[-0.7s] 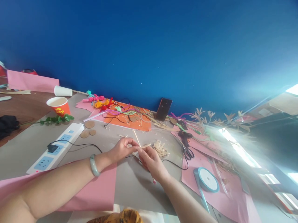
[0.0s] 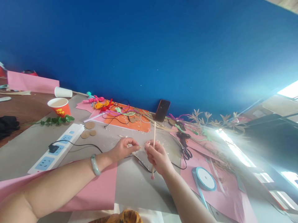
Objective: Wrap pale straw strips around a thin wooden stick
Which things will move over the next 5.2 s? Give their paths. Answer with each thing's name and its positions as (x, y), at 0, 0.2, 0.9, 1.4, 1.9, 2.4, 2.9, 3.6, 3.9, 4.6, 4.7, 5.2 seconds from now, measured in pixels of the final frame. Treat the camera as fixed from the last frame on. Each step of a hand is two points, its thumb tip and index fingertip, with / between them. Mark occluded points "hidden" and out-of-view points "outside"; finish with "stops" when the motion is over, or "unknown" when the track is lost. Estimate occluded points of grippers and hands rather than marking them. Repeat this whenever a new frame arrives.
thin wooden stick with pink tip: (154, 150) (158, 147) (170, 146) (140, 147) (141, 147) (155, 148) (154, 150) (157, 151) (158, 150) (148, 152) (146, 154) (143, 153)
pale straw strip: (143, 147) (147, 147) (158, 147) hidden hidden hidden hidden hidden hidden hidden hidden hidden
pale straw strip: hidden hidden hidden hidden (130, 148) (139, 144) (139, 146) (143, 146) (143, 145) (142, 142) (143, 142) (144, 144)
left hand: (140, 147)/(138, 149) (139, 146)/(137, 147) (133, 136)/(132, 138) (127, 130)/(128, 135) (127, 133)/(130, 134) (136, 141)/(135, 144) (137, 143)/(135, 148) (140, 147)/(137, 150) (140, 147)/(138, 148) (138, 143)/(137, 146) (138, 143)/(137, 146) (139, 146)/(137, 149)
right hand: (146, 143)/(148, 147) (150, 141)/(153, 149) (160, 145)/(167, 150) (133, 149)/(133, 150) (135, 149)/(134, 151) (143, 144)/(145, 148) (141, 150)/(141, 147) (147, 143)/(143, 144) (149, 141)/(144, 142) (145, 147)/(145, 147) (142, 149)/(141, 150) (140, 145)/(139, 155)

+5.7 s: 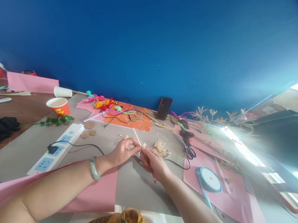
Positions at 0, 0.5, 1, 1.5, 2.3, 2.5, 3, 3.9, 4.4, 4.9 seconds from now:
thin wooden stick with pink tip: (145, 155) (148, 154) (151, 151) (144, 154) (145, 158) (144, 158) (144, 157) (147, 157) (146, 158) (152, 155)
right hand: (142, 145)/(145, 159) (147, 144)/(149, 157) (149, 142)/(149, 151) (142, 145)/(142, 156) (142, 147)/(143, 158) (142, 145)/(143, 157) (141, 146)/(143, 158) (145, 146)/(147, 158) (145, 148)/(146, 159) (154, 145)/(155, 158)

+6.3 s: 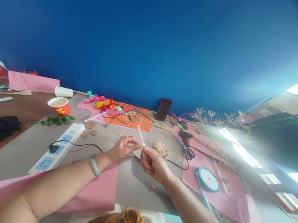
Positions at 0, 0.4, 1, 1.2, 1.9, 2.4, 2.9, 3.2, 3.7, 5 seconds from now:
thin wooden stick with pink tip: (146, 157) (161, 149) (144, 156) (146, 155) (169, 144) (170, 145) (144, 143) (141, 146) (147, 143) (151, 148)
pale straw strip: (142, 147) (143, 142) (143, 146) (142, 147) (158, 143) (158, 146) hidden hidden hidden hidden
pale straw strip: hidden hidden hidden hidden hidden hidden hidden (131, 150) (138, 150) (140, 146)
left hand: (142, 145)/(138, 148) (139, 142)/(136, 146) (141, 146)/(138, 148) (141, 145)/(138, 148) (139, 144)/(137, 147) (133, 135)/(133, 139) (123, 128)/(126, 132) (123, 129)/(127, 132) (129, 133)/(131, 135) (138, 145)/(138, 152)
right hand: (144, 146)/(145, 158) (157, 141)/(157, 152) (142, 146)/(143, 161) (145, 145)/(145, 159) (159, 142)/(162, 150) (160, 145)/(170, 151) (142, 145)/(141, 148) (137, 152)/(137, 154) (140, 146)/(141, 150) (143, 144)/(144, 149)

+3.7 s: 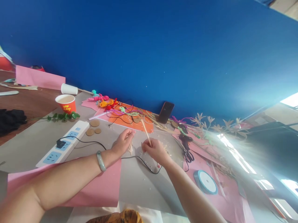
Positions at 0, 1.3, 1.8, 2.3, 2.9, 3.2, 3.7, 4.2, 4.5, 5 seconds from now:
thin wooden stick with pink tip: (150, 144) (155, 149) stops
pale straw strip: (142, 150) (145, 147) (145, 145) (146, 144) (146, 141) (145, 145) (145, 146) (146, 144) stops
left hand: (134, 133)/(135, 135) (143, 145)/(142, 152) (143, 143)/(143, 151) (142, 145)/(142, 150) (141, 142)/(140, 144) (142, 144)/(142, 148) (142, 146)/(141, 147) (141, 143)/(140, 147) (142, 146)/(141, 149) (141, 142)/(140, 147)
right hand: (144, 147)/(144, 150) (148, 144)/(148, 150) (149, 143)/(149, 150) (150, 143)/(150, 150) (150, 143)/(149, 149) (151, 142)/(148, 149) (149, 144)/(149, 151) (151, 143)/(149, 150) (150, 144)/(150, 150) (149, 144)/(148, 150)

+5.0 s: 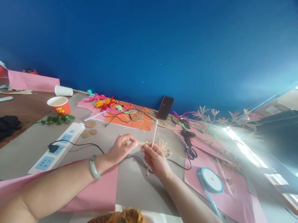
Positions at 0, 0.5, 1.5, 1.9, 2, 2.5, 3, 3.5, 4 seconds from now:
thin wooden stick with pink tip: (152, 148) (150, 149) (144, 154) (146, 154) (147, 153) (151, 150) (145, 153) (145, 155) (147, 155)
right hand: (145, 143)/(145, 150) (147, 142)/(147, 148) (142, 145)/(146, 153) (144, 144)/(146, 153) (146, 144)/(147, 153) (154, 140)/(153, 150) (141, 146)/(144, 152) (143, 144)/(146, 154) (146, 145)/(146, 154)

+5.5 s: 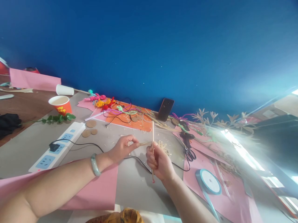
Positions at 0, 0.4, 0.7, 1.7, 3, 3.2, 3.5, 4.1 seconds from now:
thin wooden stick with pink tip: (153, 152) (145, 155) (144, 155) (149, 154) (144, 153) (144, 155) (145, 155) (158, 148)
right hand: (153, 141)/(152, 150) (143, 146)/(145, 153) (142, 145)/(144, 154) (149, 144)/(150, 152) (142, 148)/(144, 153) (142, 146)/(144, 154) (144, 146)/(146, 154) (157, 140)/(157, 147)

